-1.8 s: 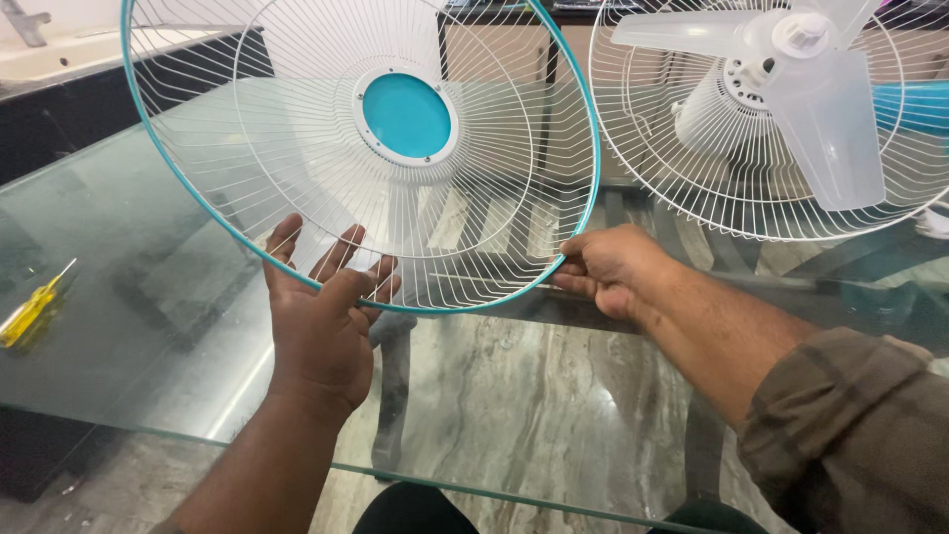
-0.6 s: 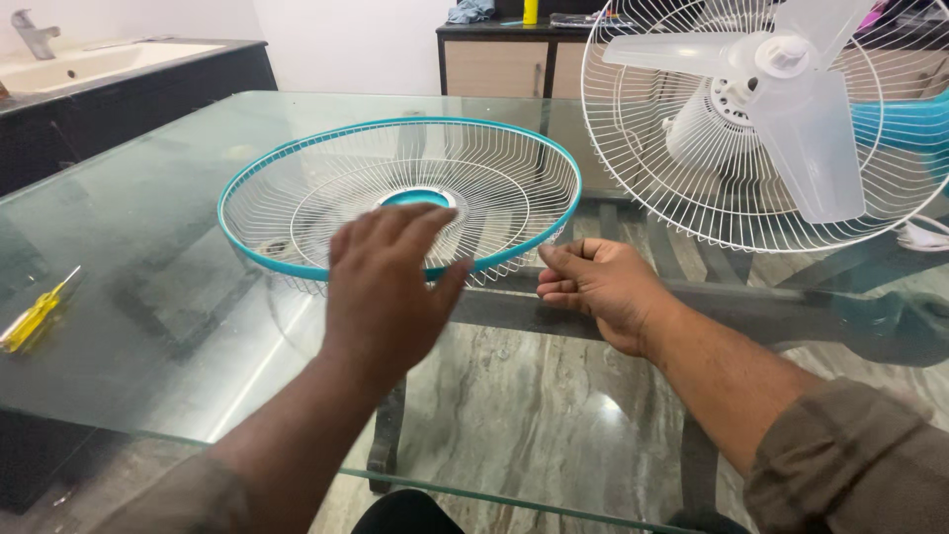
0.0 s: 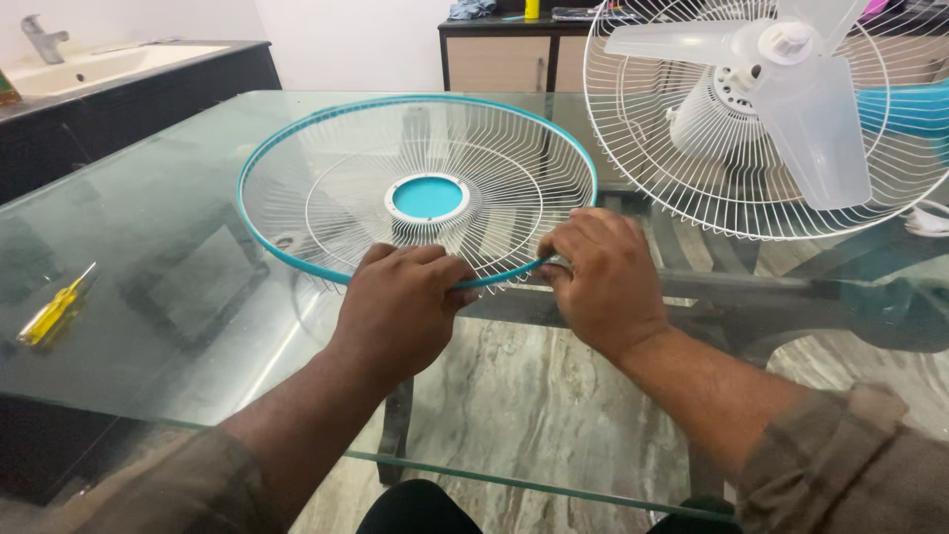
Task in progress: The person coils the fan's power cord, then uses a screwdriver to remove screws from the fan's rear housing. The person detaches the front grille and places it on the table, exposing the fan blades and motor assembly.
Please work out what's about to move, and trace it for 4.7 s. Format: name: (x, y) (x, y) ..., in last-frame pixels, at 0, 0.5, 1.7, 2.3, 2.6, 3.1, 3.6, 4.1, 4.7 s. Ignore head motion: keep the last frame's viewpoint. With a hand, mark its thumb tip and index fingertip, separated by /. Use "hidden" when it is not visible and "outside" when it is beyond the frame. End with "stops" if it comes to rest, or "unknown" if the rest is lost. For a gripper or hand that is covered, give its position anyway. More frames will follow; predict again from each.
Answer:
teal-rimmed front fan grille: (426, 194) (402, 200) (364, 237) (366, 237) (370, 232) (371, 233) (374, 232) (382, 231) (386, 225)
left hand: (472, 297)/(469, 288) (488, 306)/(467, 315) (546, 289)/(527, 309) (547, 271)/(528, 301) (552, 273)/(541, 298) (558, 274)/(543, 301) (555, 272)/(541, 300) (560, 270)/(548, 302) (528, 294)/(520, 306)
right hand: (540, 272)/(545, 251) (530, 284)/(537, 271) (561, 258)/(554, 271) (558, 253)/(549, 272) (548, 262)/(543, 278) (546, 264)/(543, 284) (565, 244)/(544, 277) (548, 261)/(541, 288) (553, 259)/(547, 276)

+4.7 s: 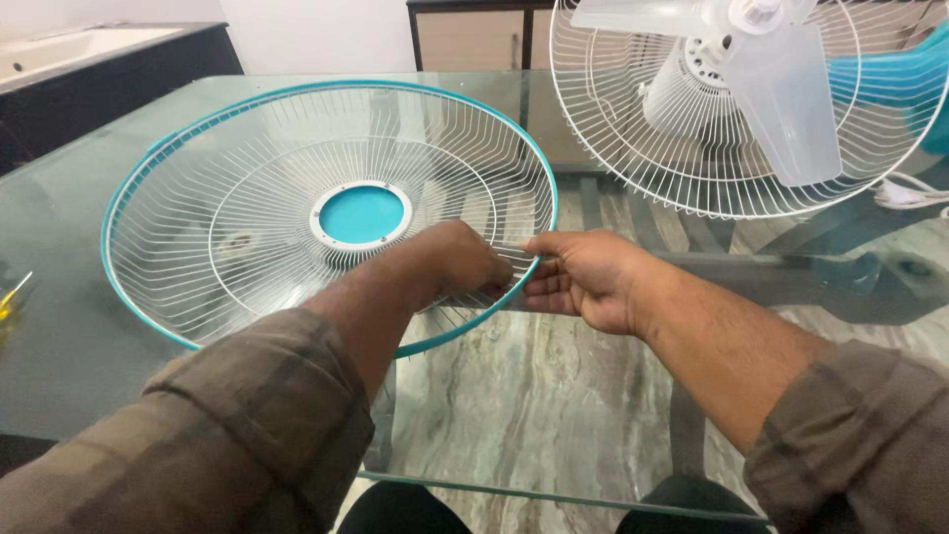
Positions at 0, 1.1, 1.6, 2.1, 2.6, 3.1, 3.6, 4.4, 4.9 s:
teal-rimmed front fan grille: (354, 214) (287, 81) (282, 149) (334, 169) (284, 69) (303, 149) (356, 181) (362, 186) (364, 183)
left hand: (505, 278)/(498, 290) outside (194, 197)/(222, 183) (304, 243)/(320, 246) (311, 115)/(273, 76) (327, 205)/(345, 183) (296, 288)/(322, 277) (234, 260)/(183, 232) (394, 295)/(366, 232)
right hand: (528, 241)/(523, 259) (544, 221)/(536, 238) (537, 231)/(533, 246) (525, 243)/(528, 249) (530, 243)/(530, 249) (564, 214)/(559, 229) (526, 260)/(550, 184) (514, 298)/(491, 222) (494, 310)/(468, 226)

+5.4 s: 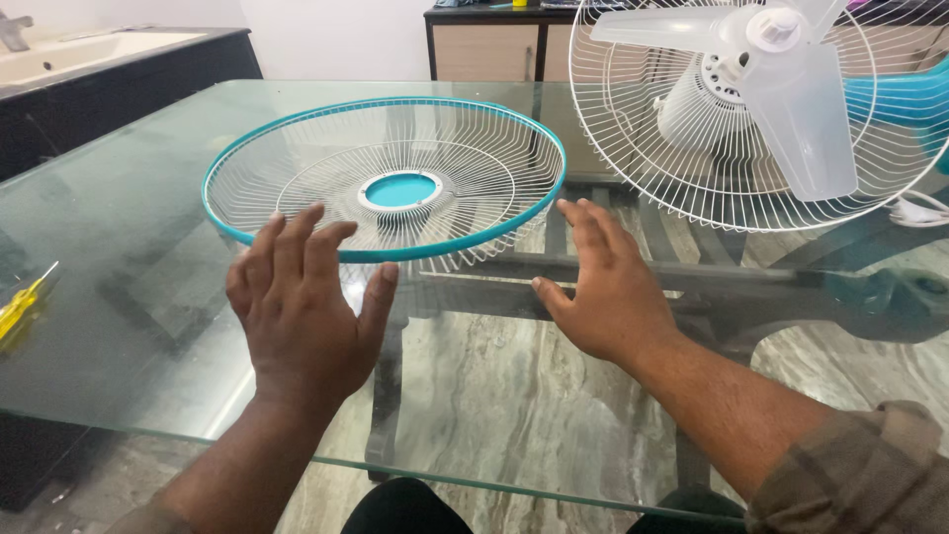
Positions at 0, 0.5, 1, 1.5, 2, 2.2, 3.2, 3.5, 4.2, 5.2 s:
teal-rimmed front fan grille: (396, 187) (397, 188) (396, 189) (396, 189) (402, 189) (403, 189) (402, 170) (386, 119) (387, 100) (399, 189)
left hand: (385, 270)/(343, 230) (373, 275)/(346, 264) (417, 299)/(401, 259) (405, 300)/(403, 260) (371, 289)/(379, 280) (357, 295)/(373, 276) (402, 269)/(339, 257) (398, 288)/(319, 239) (420, 287)/(323, 227) (378, 253)/(349, 272)
right hand: (541, 287)/(568, 200) (542, 285)/(570, 206) (543, 287)/(572, 208) (547, 282)/(577, 220) (581, 221)/(600, 218) (577, 208)/(578, 223) (548, 242)/(539, 248) (549, 243)/(537, 255) (543, 246)/(537, 258) (536, 224)/(533, 252)

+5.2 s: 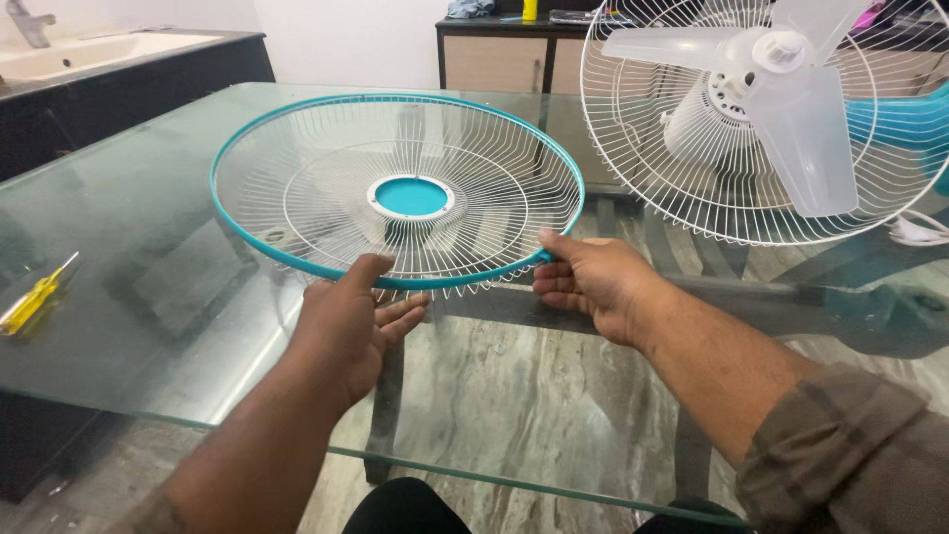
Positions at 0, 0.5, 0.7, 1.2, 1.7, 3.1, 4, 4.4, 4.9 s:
teal-rimmed front fan grille: (408, 194) (414, 192) (412, 192) (411, 198) (414, 195) (398, 66) (402, 69) (390, 71) (452, 73)
yellow screwdriver: (39, 294) (50, 280) (53, 277) (244, 181) (587, 235) (483, 269) (461, 254) (454, 282) (460, 280)
left hand: (386, 257)/(356, 274) (124, 266)/(78, 265) (89, 309)/(57, 303) (239, 225)/(219, 207) (524, 283)/(520, 253) (380, 271)/(324, 208) (401, 272)/(327, 205) (399, 273)/(324, 208) (400, 275)/(357, 223)
right hand: (542, 232)/(538, 260) (547, 218)/(549, 253) (549, 217)/(549, 250) (554, 215)/(552, 250) (575, 220)/(561, 252) (478, 285)/(472, 270) (472, 271)/(465, 266) (462, 298)/(463, 292) (475, 286)/(472, 279)

